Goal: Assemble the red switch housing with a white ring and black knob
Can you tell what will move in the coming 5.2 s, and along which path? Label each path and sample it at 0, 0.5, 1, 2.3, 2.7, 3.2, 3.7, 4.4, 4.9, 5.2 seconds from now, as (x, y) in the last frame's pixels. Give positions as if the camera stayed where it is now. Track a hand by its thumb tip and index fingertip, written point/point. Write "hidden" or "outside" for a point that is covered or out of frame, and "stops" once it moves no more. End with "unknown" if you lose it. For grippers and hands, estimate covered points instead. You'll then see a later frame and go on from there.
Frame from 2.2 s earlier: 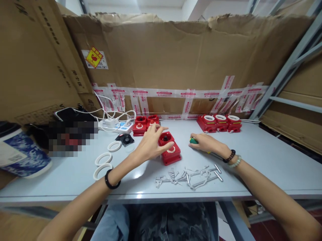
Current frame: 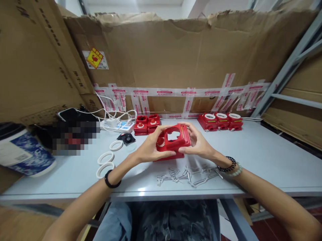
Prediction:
red switch housing cover: (174, 138) (217, 139) (213, 188) (178, 131) (176, 132) (178, 136) stops
white plastic ring: (106, 158) (106, 158) (102, 152) (172, 125) (171, 124) (173, 127) stops
left hand: (176, 153)/(173, 127) (123, 138)/(121, 135) (115, 148)/(110, 143) (174, 126)/(172, 114) (172, 124)/(172, 115) (175, 133)/(179, 118) (169, 125)/(174, 116) (172, 132)/(174, 114) (172, 131)/(173, 120) (172, 131)/(173, 121)
right hand: (179, 151)/(178, 125) (217, 135)/(214, 116) (232, 199)/(203, 157) (180, 127)/(178, 116) (178, 131)/(179, 118) (183, 124)/(175, 122) (181, 126)/(176, 122) (180, 126)/(178, 123) (177, 129)/(177, 123) (177, 130)/(178, 123)

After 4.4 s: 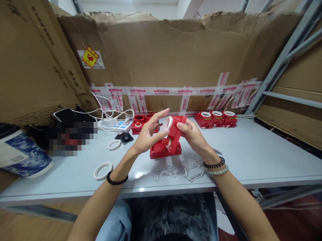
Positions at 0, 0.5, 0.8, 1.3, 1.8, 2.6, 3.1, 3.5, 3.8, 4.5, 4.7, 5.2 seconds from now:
red switch housing cover: (174, 134) (173, 134) (174, 134) (173, 133) (172, 133) (173, 134) (176, 138) (177, 137) (177, 137) (182, 143) (178, 130) (190, 128)
white plastic ring: (169, 125) (168, 125) (168, 126) (168, 125) (166, 127) (168, 126) (169, 129) (176, 136) (170, 126) (171, 132) (177, 120) (184, 125)
left hand: (168, 129)/(170, 112) (169, 128)/(170, 118) (168, 128)/(170, 118) (166, 124)/(166, 114) (169, 129)/(170, 118) (168, 128)/(169, 115) (171, 134)/(170, 122) (179, 145)/(181, 129) (175, 136)/(175, 116) (175, 140)/(177, 124) (154, 127)/(156, 111) (129, 138)/(128, 136)
right hand: (177, 123)/(174, 120) (174, 126)/(174, 121) (173, 126)/(174, 121) (173, 128)/(174, 119) (172, 129)/(175, 120) (174, 127)/(173, 121) (177, 125)/(171, 126) unknown

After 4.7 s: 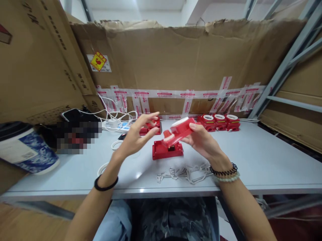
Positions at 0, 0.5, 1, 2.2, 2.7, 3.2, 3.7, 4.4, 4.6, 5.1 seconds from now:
red switch housing cover: (180, 132) (192, 131) (190, 133) (187, 137) stops
white plastic ring: (180, 123) (186, 128) (186, 130) (189, 134) stops
black knob piece: (130, 139) (130, 138) (129, 137) (171, 139) stops
clear plastic disc: hidden (132, 146) (132, 146) hidden hidden (133, 147) (138, 136) (171, 138) stops
left hand: (157, 129)/(159, 113) (131, 139)/(131, 137) (131, 137)/(130, 137) (172, 140)/(172, 140) (165, 134)/(166, 133) (135, 148)/(132, 145) (142, 140)/(141, 135) (171, 143)/(174, 138) stops
right hand: (187, 124)/(180, 126) (187, 138)/(192, 123) (186, 139)/(192, 128) (187, 142)/(191, 136) stops

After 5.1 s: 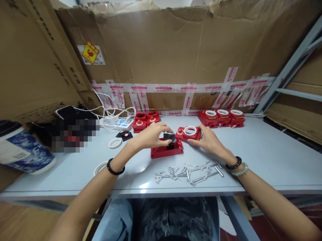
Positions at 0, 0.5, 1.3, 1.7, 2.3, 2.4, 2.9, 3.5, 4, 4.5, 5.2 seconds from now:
red switch housing cover: (189, 134) (189, 134) (189, 132) (171, 129) (167, 138) (168, 138) (167, 141) (167, 142) (167, 141) (168, 142) (168, 144)
white plastic ring: (190, 130) (190, 130) (191, 128) (176, 123) (169, 133) (170, 133) (170, 136) stops
left hand: (172, 141)/(174, 135) (172, 145)/(173, 130) (171, 144)/(172, 132) (160, 132)/(160, 113) (170, 145)/(170, 121) (171, 146)/(171, 122) (172, 149)/(173, 130) (172, 149)/(173, 131) (172, 149)/(174, 131) (171, 149)/(172, 132) (171, 150)/(173, 134)
right hand: (188, 139)/(194, 131) (188, 139)/(195, 131) (189, 137)/(196, 128) (178, 137)/(178, 120) (172, 145)/(167, 133) (173, 146)/(168, 135) (175, 147)/(171, 139) (175, 149)/(169, 138) (175, 150)/(169, 138) (173, 151)/(169, 140) (175, 148)/(170, 138)

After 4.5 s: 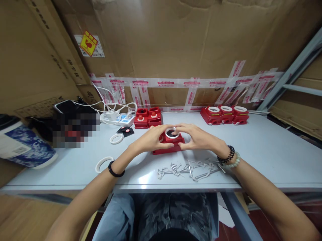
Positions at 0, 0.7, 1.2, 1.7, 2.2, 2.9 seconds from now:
green and yellow screwdriver: hidden hidden hidden hidden (208, 141) (194, 137)
left hand: (174, 145)/(175, 129) (174, 147)/(176, 131) (174, 148)/(176, 130) (176, 149)/(173, 135) (174, 150)/(168, 137) (169, 152)/(167, 137)
right hand: (176, 148)/(171, 137) (178, 144)/(173, 134) (178, 145)/(172, 130) (177, 145)/(171, 130) (198, 144)/(197, 134) (193, 125)/(199, 124)

